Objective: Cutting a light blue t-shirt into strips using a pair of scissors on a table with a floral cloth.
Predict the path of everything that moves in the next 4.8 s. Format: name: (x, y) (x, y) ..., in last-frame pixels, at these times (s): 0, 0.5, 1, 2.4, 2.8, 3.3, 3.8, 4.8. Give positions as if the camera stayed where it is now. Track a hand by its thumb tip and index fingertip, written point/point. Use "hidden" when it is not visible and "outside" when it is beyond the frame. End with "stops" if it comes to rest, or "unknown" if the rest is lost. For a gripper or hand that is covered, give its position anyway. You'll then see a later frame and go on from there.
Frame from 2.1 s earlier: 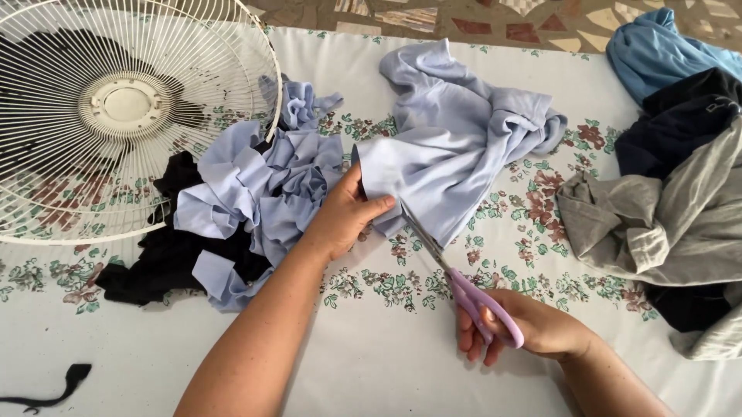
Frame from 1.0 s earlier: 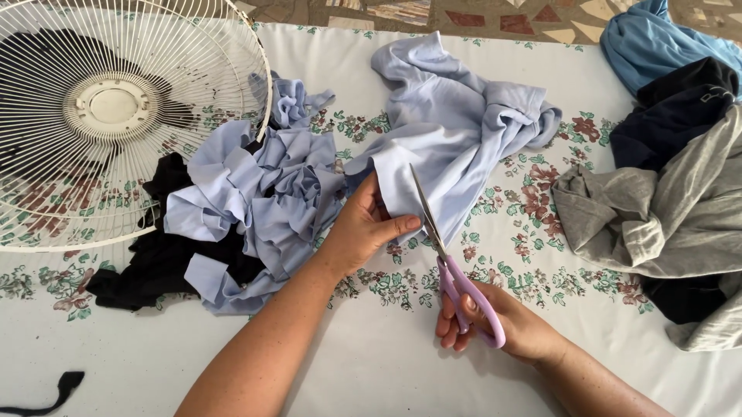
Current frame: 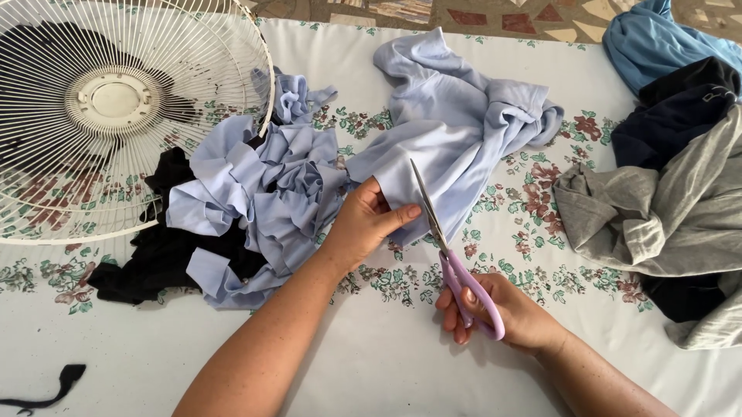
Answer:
left hand: (416, 209)/(414, 180) (407, 197)/(406, 169) (421, 213)/(417, 185) (401, 195)/(403, 179) (403, 199)/(405, 181) (415, 208)/(411, 188) (427, 226)/(422, 181) (416, 213)/(412, 182)
right hand: (464, 291)/(445, 309) (453, 286)/(459, 316) (457, 287)/(459, 316) (452, 291)/(459, 314) (451, 288)/(459, 311) (463, 280)/(460, 306) (464, 283)/(457, 306) (463, 285)/(463, 309)

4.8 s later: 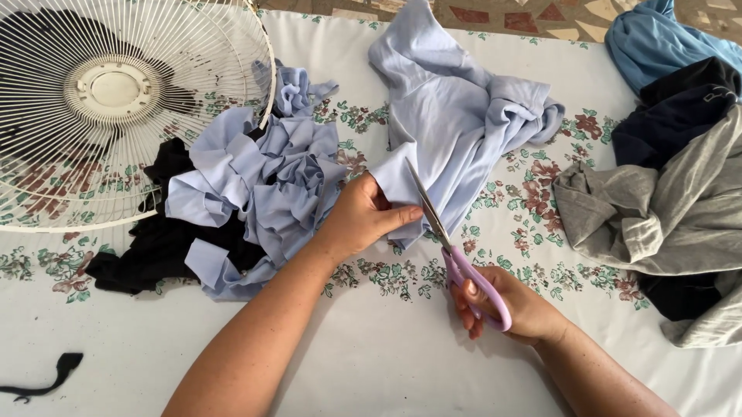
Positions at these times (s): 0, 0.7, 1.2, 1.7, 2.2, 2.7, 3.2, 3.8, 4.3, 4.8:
purple-handled scissors: (453, 251) (449, 255) (452, 250) (465, 233) (459, 254) (424, 278) (407, 293) stops
light blue t-shirt: (459, 118) (460, 131) (459, 130) (462, 137) (462, 137) (465, 138) (456, 113) (459, 112) (454, 120) (456, 126)
light blue fabric strip: hidden (384, 165) (388, 178) (391, 206) (244, 145) (240, 165) hidden hidden hidden hidden
left hand: (417, 210)/(414, 180) (410, 204)/(409, 179) (428, 223)/(425, 192) (389, 235)/(379, 201) (249, 184)/(264, 171) (426, 216)/(442, 199) (366, 132)/(396, 115) (387, 128)/(400, 119) (395, 193)/(394, 177) (409, 205)/(414, 188)
right hand: (462, 284)/(462, 308) (464, 288)/(461, 311) (470, 284)/(462, 309) (464, 272)/(457, 272) (511, 274)/(507, 263) (473, 298)/(476, 276) (496, 150)/(492, 122) (507, 166)/(511, 147) (441, 191)/(440, 179) (430, 208)/(428, 187)

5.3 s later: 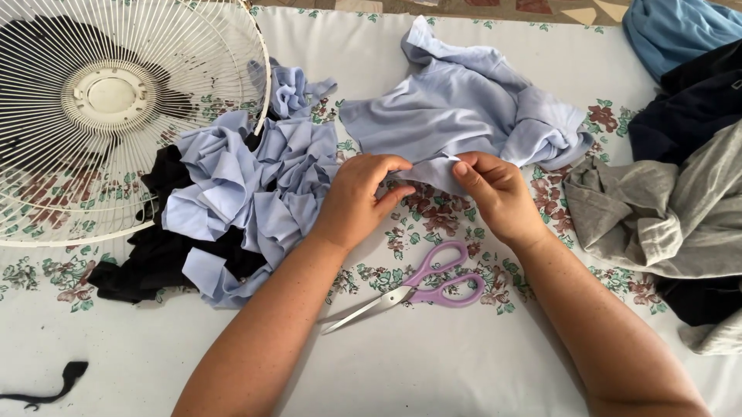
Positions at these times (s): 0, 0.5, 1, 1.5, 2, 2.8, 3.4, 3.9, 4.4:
purple-handled scissors: (410, 291) (410, 291) (410, 291) (411, 295) (468, 282) (440, 240) (441, 245) (438, 250) (440, 252)
left hand: (411, 188)/(403, 170) (393, 170)/(420, 192) (366, 143)/(383, 144) (405, 202)/(387, 141) (394, 188)/(381, 136) (394, 194)/(355, 133) (400, 199)/(359, 130) (401, 195)/(359, 137) (405, 201)/(370, 139)
right hand: (458, 168)/(447, 174) (425, 218)/(418, 203) (479, 149)/(501, 111) (457, 312)/(444, 279) (509, 325)/(478, 348) (464, 266)/(430, 286) (457, 274)/(433, 293) (443, 277)/(434, 301) (445, 280)/(438, 305)

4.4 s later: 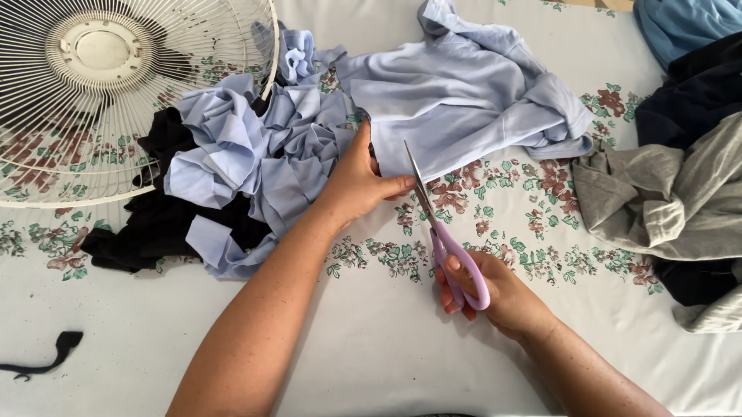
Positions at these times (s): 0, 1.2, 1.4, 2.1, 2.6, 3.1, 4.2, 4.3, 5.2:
purple-handled scissors: (441, 232) (450, 238) (501, 269) (466, 158) (359, 103) (409, 81) (466, 194) (468, 197) (436, 239)
light blue t-shirt: (461, 95) (463, 102) (457, 100) (455, 100) (467, 94) (463, 94) (461, 111) (467, 101) (460, 100)
left hand: (412, 178)/(377, 114) (411, 176)/(401, 136) (399, 152)/(390, 160) (356, 150)/(351, 132) (362, 148)/(351, 133) (369, 146)/(359, 126) (400, 140)/(406, 134) (374, 111)/(407, 120) (376, 165)/(393, 119)
right hand: (451, 256)/(441, 281) (476, 260)/(451, 284) (525, 317)/(516, 304) (463, 203)/(469, 193) (377, 139)/(389, 122) (392, 130)/(400, 118) (478, 239)/(464, 232) (483, 239)/(458, 235) (459, 269)/(427, 284)

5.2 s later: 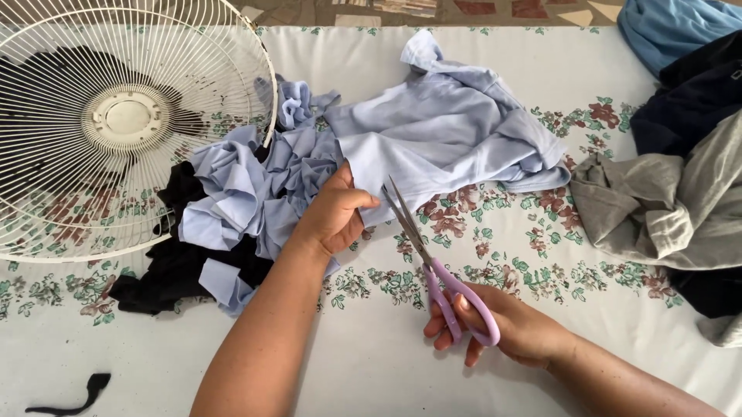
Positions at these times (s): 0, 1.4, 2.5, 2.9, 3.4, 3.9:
purple-handled scissors: (436, 266) (443, 250) stops
left hand: (370, 199)/(384, 154) (396, 201)/(401, 155) (408, 197)/(408, 168) (405, 200)/(404, 166) (413, 210)/(419, 177) (407, 198)/(405, 174)
right hand: (458, 297)/(431, 313) (447, 281)/(448, 302) (458, 284)/(449, 303) (450, 286)/(450, 306) (458, 285)/(450, 303) (461, 289)/(448, 305)

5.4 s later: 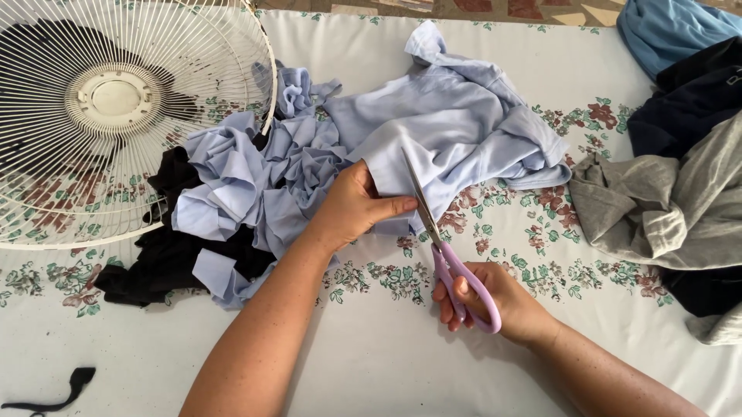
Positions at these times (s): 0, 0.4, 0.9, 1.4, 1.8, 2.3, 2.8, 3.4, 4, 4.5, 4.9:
purple-handled scissors: (443, 247) (441, 245) (446, 241) (448, 242) (440, 243) (440, 243) (440, 241) (440, 242) (445, 236) (440, 241) (441, 230)
left hand: (414, 202)/(407, 167) (408, 190)/(406, 164) (416, 195)/(410, 164) (419, 203)/(413, 174) (397, 173)/(397, 158) (400, 177)/(400, 162) (404, 183)/(403, 159) (395, 175)/(396, 155) (416, 209)/(410, 161) (397, 172)/(395, 157) (406, 192)/(400, 154)
right hand: (455, 281)/(443, 301) (447, 276)/(451, 303) (452, 275)/(450, 299) (456, 274)/(449, 297) (448, 273)/(453, 299) (448, 271)/(452, 298) (448, 271)/(453, 298) (447, 272)/(453, 299) (457, 269)/(448, 295) (449, 272)/(452, 298) (454, 265)/(442, 283)

